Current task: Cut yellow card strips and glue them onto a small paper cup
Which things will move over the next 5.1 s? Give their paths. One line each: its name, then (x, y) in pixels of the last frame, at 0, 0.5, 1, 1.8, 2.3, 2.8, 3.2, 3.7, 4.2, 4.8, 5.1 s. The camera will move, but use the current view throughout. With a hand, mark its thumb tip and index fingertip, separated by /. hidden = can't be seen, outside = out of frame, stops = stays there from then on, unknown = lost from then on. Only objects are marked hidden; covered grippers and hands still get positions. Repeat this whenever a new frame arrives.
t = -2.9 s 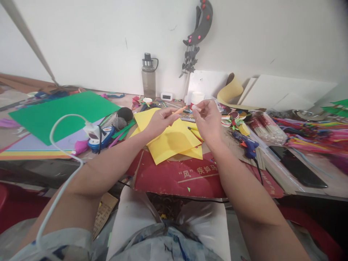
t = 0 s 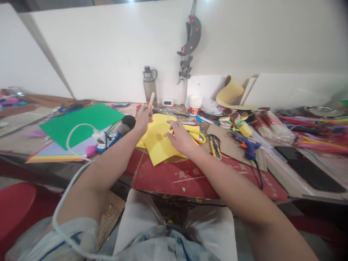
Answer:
yellow card sheet: (161, 139) (159, 137) (159, 134) (161, 128) (181, 107) (160, 108) (163, 118) (155, 110) (161, 110) (163, 110) (168, 111)
right hand: (167, 132)/(165, 122) (168, 130)/(164, 128) (163, 160)/(159, 141) (178, 135)/(169, 132) (207, 107)/(204, 104) (183, 122)/(174, 117) (182, 129)/(173, 123) (184, 117)/(195, 102) (186, 113)/(188, 110) (185, 113)/(188, 110) (187, 111)/(190, 112)

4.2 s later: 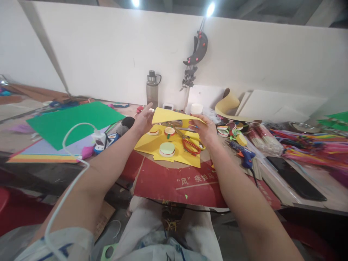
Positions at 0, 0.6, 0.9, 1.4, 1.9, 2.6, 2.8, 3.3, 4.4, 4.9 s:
yellow card sheet: (173, 115) (174, 115) (180, 117) (179, 115) (184, 114) (183, 116) (185, 119) (183, 119) (181, 117) (177, 118)
right hand: (192, 119)/(193, 116) (191, 120)/(192, 117) (193, 118)/(195, 119) (194, 115)/(196, 117) (196, 116)/(200, 116) (194, 119)/(198, 119) (193, 120)/(197, 120) (189, 121)/(193, 122) (189, 125)/(193, 122) (183, 128)/(187, 124)

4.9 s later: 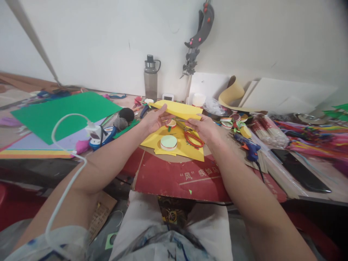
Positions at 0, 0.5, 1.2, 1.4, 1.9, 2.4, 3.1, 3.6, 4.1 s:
left hand: (168, 102)/(170, 109) (165, 101)/(160, 103) (166, 105)/(163, 107) (167, 108)/(163, 108) (166, 108)/(159, 106) (173, 110)/(172, 111) (168, 106)/(172, 112) (166, 105)/(174, 112) (163, 104)/(175, 110)

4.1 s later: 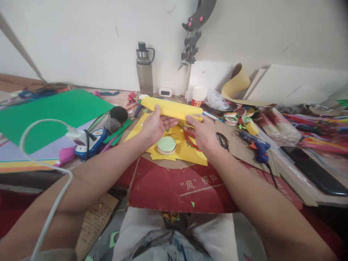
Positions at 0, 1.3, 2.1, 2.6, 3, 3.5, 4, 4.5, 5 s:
left hand: (158, 101)/(172, 108) (173, 107)/(174, 114) (176, 111)/(174, 114) (180, 113)/(177, 116) (180, 116)/(176, 116) (180, 116)/(178, 116) (179, 114)/(177, 117) stops
right hand: (184, 115)/(190, 118) (180, 118)/(186, 121) (178, 118)/(182, 121) (180, 119)/(185, 122) (180, 119)/(187, 121) (180, 119)/(185, 122) (180, 117)/(186, 121) (181, 113)/(189, 118) (182, 113)/(189, 118)

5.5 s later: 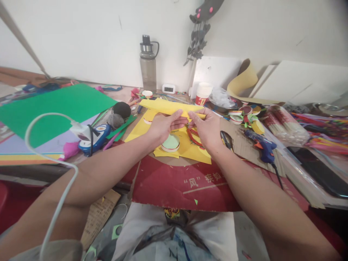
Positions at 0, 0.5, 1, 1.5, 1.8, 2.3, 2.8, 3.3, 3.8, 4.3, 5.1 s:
yellow card sheet: (173, 107) (172, 108) (168, 104) (170, 105) (167, 103) (176, 102) (180, 99) (184, 98) (177, 102) (180, 101) (177, 101)
left hand: (184, 110)/(183, 114) (182, 110)/(180, 112) (180, 104)/(176, 107) (181, 105)/(174, 109) (179, 103)/(172, 107) (180, 104)/(174, 110) (170, 96)/(164, 102) (147, 78)/(152, 93) (177, 102)/(176, 105) (166, 91)/(165, 99) (184, 102)/(183, 107)
right hand: (186, 110)/(193, 116) (186, 111)/(201, 110) (185, 107)/(190, 110) (188, 110)/(192, 114) (192, 104)/(193, 113) (189, 109)/(192, 114) (193, 108)/(196, 112) (199, 104)/(202, 109) (188, 111)/(188, 113) (193, 108)/(194, 112) (191, 107)/(191, 112)

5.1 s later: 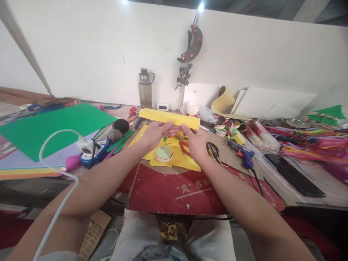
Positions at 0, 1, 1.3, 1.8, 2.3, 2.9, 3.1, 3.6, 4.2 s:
left hand: (175, 119)/(175, 124) (157, 108)/(161, 115) (172, 119)/(175, 127) (167, 118)/(168, 123) (169, 118)/(170, 123) (173, 118)/(175, 124) (174, 118)/(175, 122) (171, 122)/(171, 126) (171, 123)/(172, 127)

